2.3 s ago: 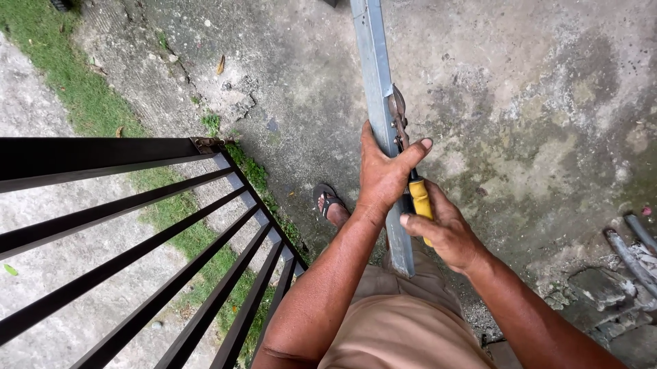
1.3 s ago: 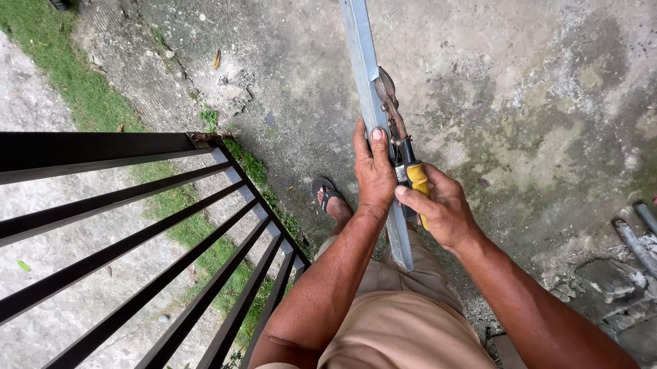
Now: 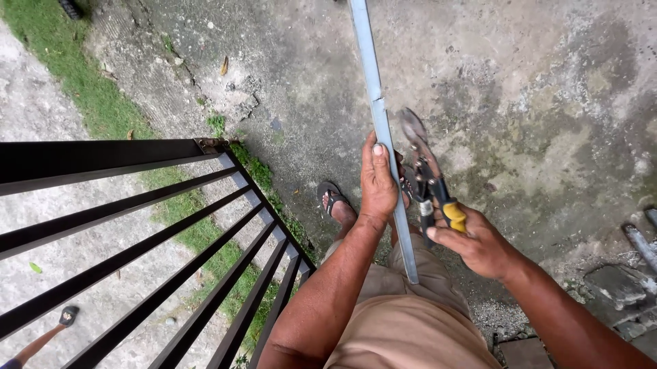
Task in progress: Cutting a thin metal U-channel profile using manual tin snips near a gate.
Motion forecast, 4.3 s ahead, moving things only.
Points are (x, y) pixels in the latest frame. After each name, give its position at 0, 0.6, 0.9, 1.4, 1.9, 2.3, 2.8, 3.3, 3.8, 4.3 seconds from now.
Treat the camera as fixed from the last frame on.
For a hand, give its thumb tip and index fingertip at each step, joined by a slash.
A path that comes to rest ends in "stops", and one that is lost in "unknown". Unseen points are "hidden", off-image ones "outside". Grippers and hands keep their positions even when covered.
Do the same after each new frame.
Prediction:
gray metal U-channel: (377, 99) (364, 90) (362, 115) (352, 150) (351, 164) (350, 171) (346, 182) (342, 187) (342, 187) (338, 170)
yellow-handled tin snips: (431, 179) (472, 170) (470, 149) (436, 163) (418, 187) (424, 178) (434, 180) (429, 184) (422, 198) (437, 195)
left hand: (378, 148)/(378, 132) (399, 159)/(370, 134) (393, 189)/(363, 158) (374, 220)/(342, 188) (374, 232)/(346, 198) (370, 244)/(347, 208) (359, 248)/(336, 210) (366, 255)/(343, 220) (366, 256)/(343, 220) (355, 237)/(343, 206)
right hand: (435, 232)/(429, 214) (463, 215)/(463, 200) (471, 205)/(477, 184) (459, 213)/(450, 182) (460, 226)/(448, 189) (460, 217)/(446, 183) (471, 205)/(447, 167) (462, 232)/(449, 195) (444, 251)/(435, 214) (445, 245)/(439, 211)

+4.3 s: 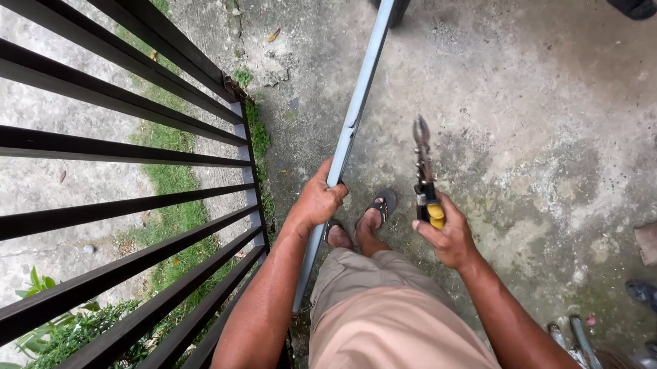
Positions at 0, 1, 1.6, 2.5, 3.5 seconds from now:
gray metal U-channel: (352, 121) (355, 117) (349, 113) (332, 110) (344, 113)
yellow-handled tin snips: (425, 177) (460, 205) (439, 183) (439, 186) (452, 203)
left hand: (340, 187)/(341, 158) (354, 175)/(342, 162) (350, 176)/(323, 155) (323, 174)/(322, 170) (338, 172)/(336, 165)
right hand: (415, 224)/(421, 194) (433, 232)/(435, 220) (418, 217)/(422, 202) (418, 216)/(418, 202) (433, 235)/(427, 220)

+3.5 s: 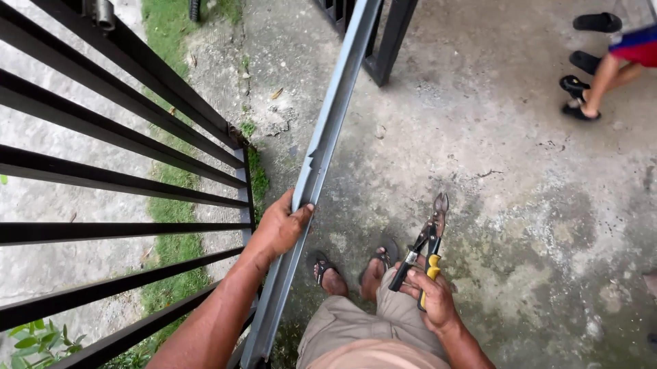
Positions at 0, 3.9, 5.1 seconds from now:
gray metal U-channel: (318, 154) outside outside
yellow-handled tin snips: (430, 241) (291, 272) (399, 152)
left hand: (311, 205)/(313, 199) outside (403, 21)/(420, 28)
right hand: (413, 273)/(408, 258) (266, 260)/(272, 262) (368, 154)/(387, 150)

